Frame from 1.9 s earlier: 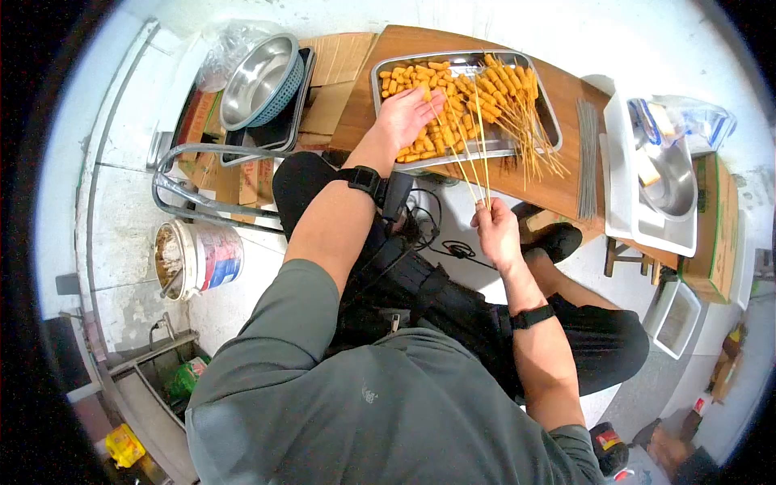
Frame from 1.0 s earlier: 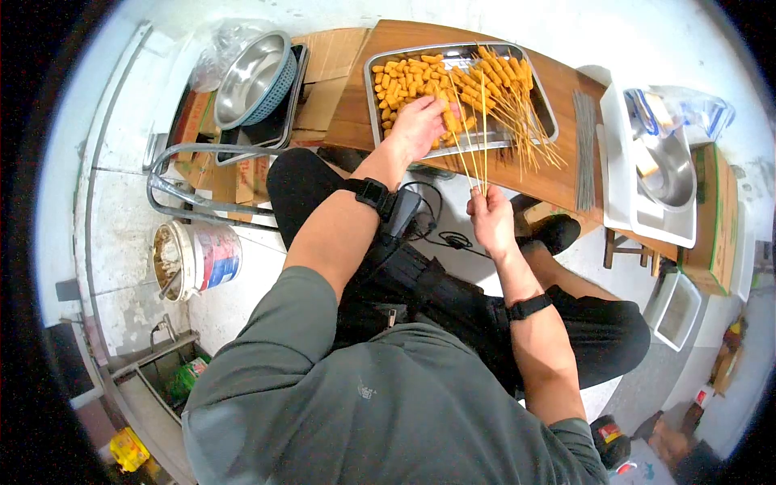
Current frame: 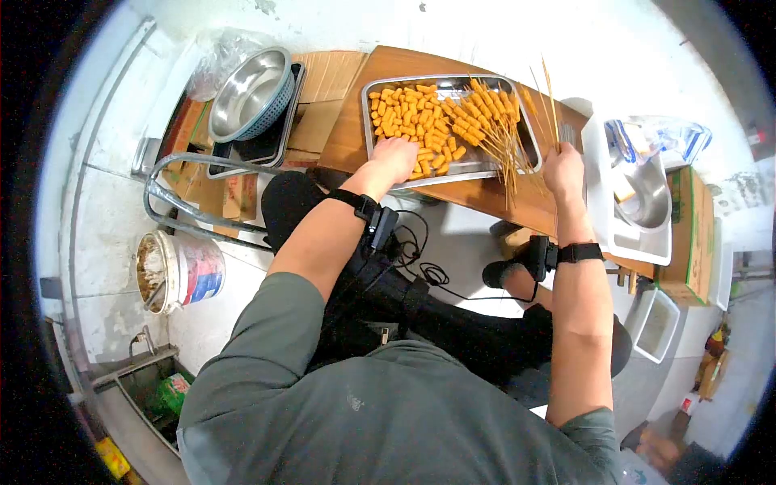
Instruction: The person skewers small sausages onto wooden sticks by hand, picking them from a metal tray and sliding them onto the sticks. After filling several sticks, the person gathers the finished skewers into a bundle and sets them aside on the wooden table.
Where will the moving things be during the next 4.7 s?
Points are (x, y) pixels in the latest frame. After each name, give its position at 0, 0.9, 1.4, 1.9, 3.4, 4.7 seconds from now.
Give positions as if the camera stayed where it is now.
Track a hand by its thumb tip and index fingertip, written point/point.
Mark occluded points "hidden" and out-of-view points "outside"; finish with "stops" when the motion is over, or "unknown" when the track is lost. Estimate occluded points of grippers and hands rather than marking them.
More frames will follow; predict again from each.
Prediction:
bunch of bare wooden sticks: (552, 107) (489, 166) (464, 166) stops
wooden sausage skewer: hidden (469, 175) (438, 171) (440, 173) stops
small orange sausage: hidden (417, 125) (411, 120) (409, 121) (423, 126) (439, 156)
left hand: (407, 156)/(406, 154) (416, 123)/(420, 119) (408, 113)/(411, 113) (403, 113)/(411, 111) (421, 120)/(422, 119) (410, 108)/(416, 107)
right hand: (553, 143)/(554, 147) (482, 205)/(479, 216) (465, 220)/(461, 226) stops

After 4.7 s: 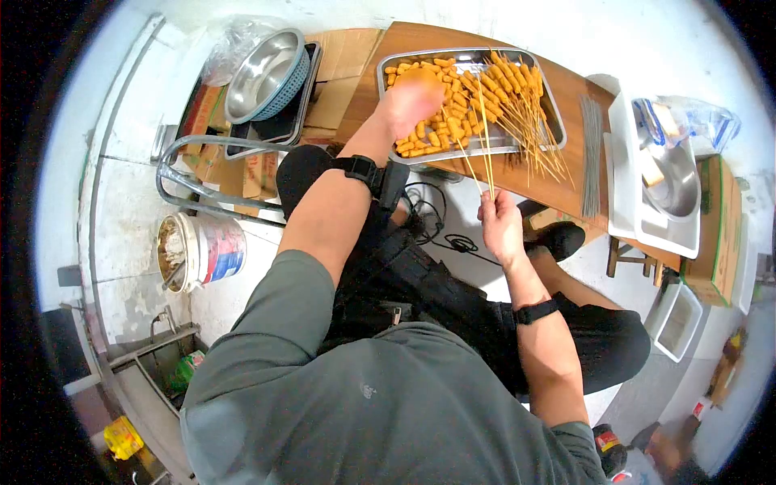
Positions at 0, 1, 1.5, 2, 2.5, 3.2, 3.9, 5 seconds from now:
bunch of bare wooden sticks: (486, 138) (481, 140) (484, 137) (491, 135) (587, 122) (583, 113) (476, 144) (480, 145)
wooden sausage skewer: (463, 149) (458, 146) (463, 147) (472, 148) (570, 129) (560, 145) stops
small orange sausage: (456, 130) (451, 132) (455, 128) (466, 133) (565, 118) (556, 134) stops
small orange sausage: hidden (430, 88) (446, 102) (461, 115) (560, 103) (551, 120) stops
left hand: (424, 80)/(431, 79) (422, 80)/(429, 80) (441, 92)/(447, 94) (458, 105)/(467, 110) (439, 144)/(431, 133) (429, 147)/(424, 144) (431, 93)/(434, 91) (433, 90)/(441, 90)
right hand: (487, 193)/(485, 199) (483, 194)/(482, 201) (484, 191)/(482, 199) (487, 186)/(485, 199) (589, 165)/(591, 165) (573, 162)/(571, 168) (479, 195)/(481, 200) (480, 192)/(477, 199)

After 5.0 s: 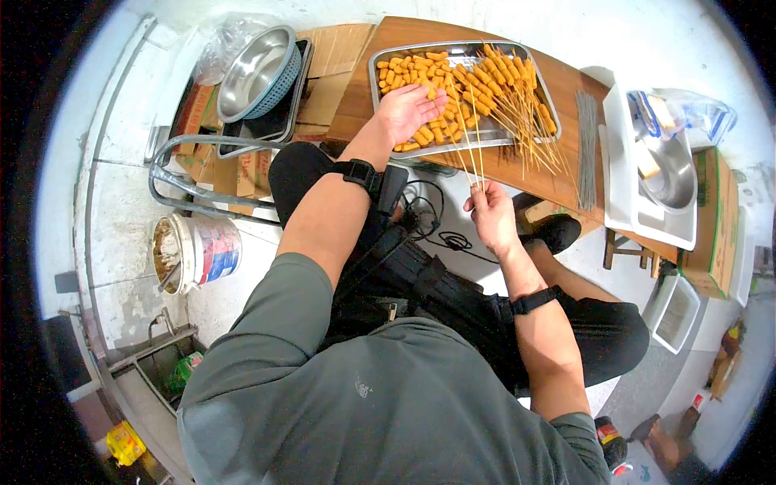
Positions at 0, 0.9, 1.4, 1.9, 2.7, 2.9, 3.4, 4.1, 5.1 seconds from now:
bunch of bare wooden sticks: (474, 138) (478, 132) (499, 126) (500, 131) (487, 131) (478, 132) (471, 134) (472, 135) (482, 125)
wooden sausage skewer: (455, 143) (463, 141) (482, 138) (484, 142) (472, 141) (463, 142) (458, 145) (458, 144) (470, 144)
small orange sausage: (432, 92) (447, 102) (478, 117) (479, 124) (467, 127) (459, 128) (452, 132) (453, 132) (466, 131)
small orange sausage: hidden hidden hidden hidden (439, 92) (433, 94) (429, 90) (433, 92) (459, 111)
left hand: (426, 83)/(433, 84) (442, 92)/(449, 93) (457, 110)/(463, 111) (441, 132)/(447, 130) (444, 95)/(443, 96) (428, 83)/(435, 85) (424, 81)/(429, 82) (428, 80)/(429, 80) (459, 105)/(466, 107)
right hand: (474, 185)/(471, 193) (478, 180)/(476, 191) (490, 169)/(486, 178) (493, 173)/(489, 184) (485, 175)/(482, 185) (481, 178)/(479, 187) (477, 181)/(476, 190) (478, 181)/(477, 189) (481, 171)/(479, 182)

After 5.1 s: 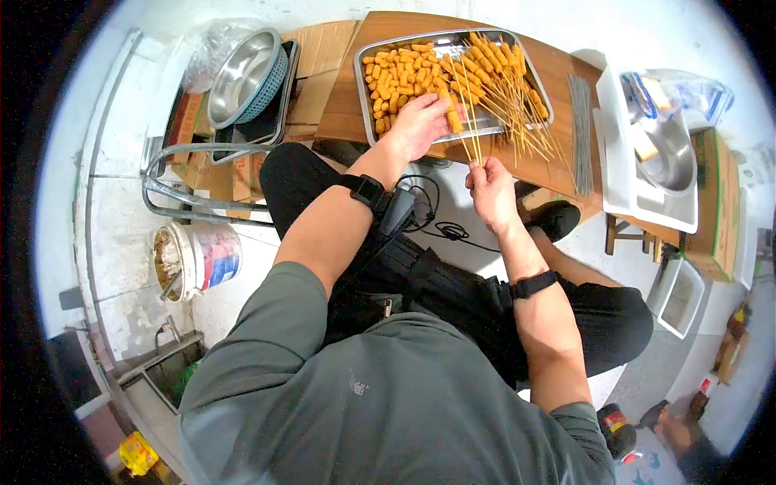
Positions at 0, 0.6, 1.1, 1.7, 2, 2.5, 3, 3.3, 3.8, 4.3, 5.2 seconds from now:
bunch of bare wooden sticks: (470, 114) (557, 89) (579, 97) (493, 96) (478, 116) (469, 124) (462, 127) (460, 128) (458, 125) (462, 126) (480, 124)
wooden sausage skewer: (460, 133) (542, 99) hidden hidden hidden hidden hidden hidden hidden hidden hidden
wooden sausage skewer: hidden hidden hidden hidden (473, 121) (462, 127) (440, 129) (439, 130) (441, 130) (444, 130) (465, 135)
small orange sausage: (455, 121) (537, 81) hidden hidden hidden hidden hidden hidden hidden hidden hidden
small orange sausage: (446, 101) (531, 61) hidden hidden hidden hidden hidden hidden hidden hidden hidden
small orange sausage: hidden hidden hidden hidden hidden hidden (409, 87) (405, 81) (407, 78) (423, 89) (454, 110)
left hand: (445, 95)/(453, 96) (422, 104)/(417, 96) (409, 129)/(404, 122) (399, 139)/(397, 135) (401, 138)/(402, 135) (409, 119)/(408, 114) (404, 76)/(408, 75) (399, 71)/(404, 70) (401, 69)/(408, 68) (419, 77)/(426, 78) (420, 131)/(419, 123)
right hand: (472, 161)/(471, 172) (554, 128)/(551, 132) (578, 133)/(574, 138) (510, 147)/(505, 155) (489, 161)/(485, 172) (484, 167)/(482, 178) (468, 174)/(467, 181) (469, 174)/(468, 181) (470, 173)/(468, 181) (470, 173)/(467, 181) (480, 165)/(479, 175)

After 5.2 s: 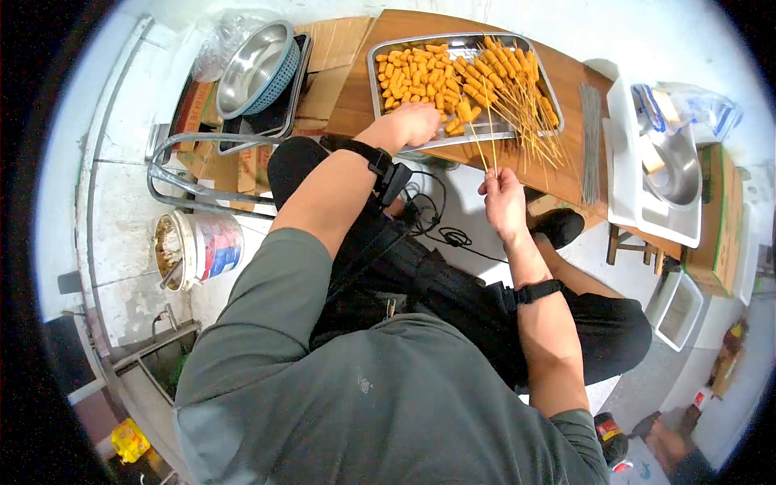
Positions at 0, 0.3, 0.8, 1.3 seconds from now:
bunch of bare wooden sticks: (491, 129) (483, 129) (468, 130) (469, 129)
wooden sausage skewer: (475, 138) (466, 134) (451, 136) (451, 136)
small orange sausage: (466, 113) (457, 114) (443, 121) (443, 121)
small orange sausage: hidden (429, 93) (418, 79) (418, 79)
left hand: (431, 132)/(429, 124) (428, 82)/(431, 85) (409, 69)/(418, 69) (410, 67)/(420, 68)

